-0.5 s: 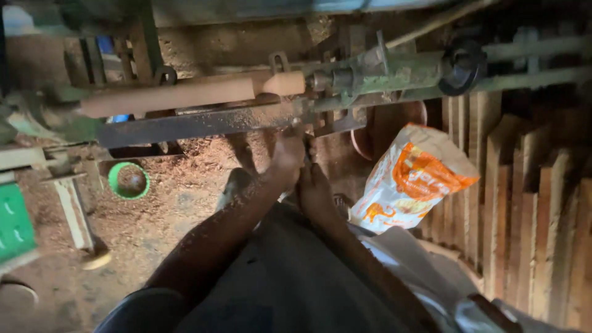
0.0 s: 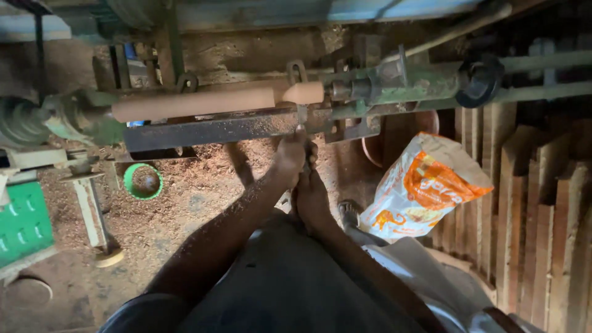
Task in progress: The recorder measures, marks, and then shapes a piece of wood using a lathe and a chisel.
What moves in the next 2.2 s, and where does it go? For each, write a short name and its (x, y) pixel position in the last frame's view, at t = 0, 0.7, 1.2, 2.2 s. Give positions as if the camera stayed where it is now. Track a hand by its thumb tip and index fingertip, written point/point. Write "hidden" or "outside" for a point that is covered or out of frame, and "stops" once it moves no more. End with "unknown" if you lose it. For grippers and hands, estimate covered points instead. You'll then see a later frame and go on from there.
left hand: (302, 130)/(311, 143) (304, 130)/(318, 135) (312, 124)/(319, 136) (315, 129)/(320, 138)
right hand: (297, 183)/(300, 163) (314, 184)/(316, 170) (309, 166)/(308, 158) (311, 170)/(306, 177)

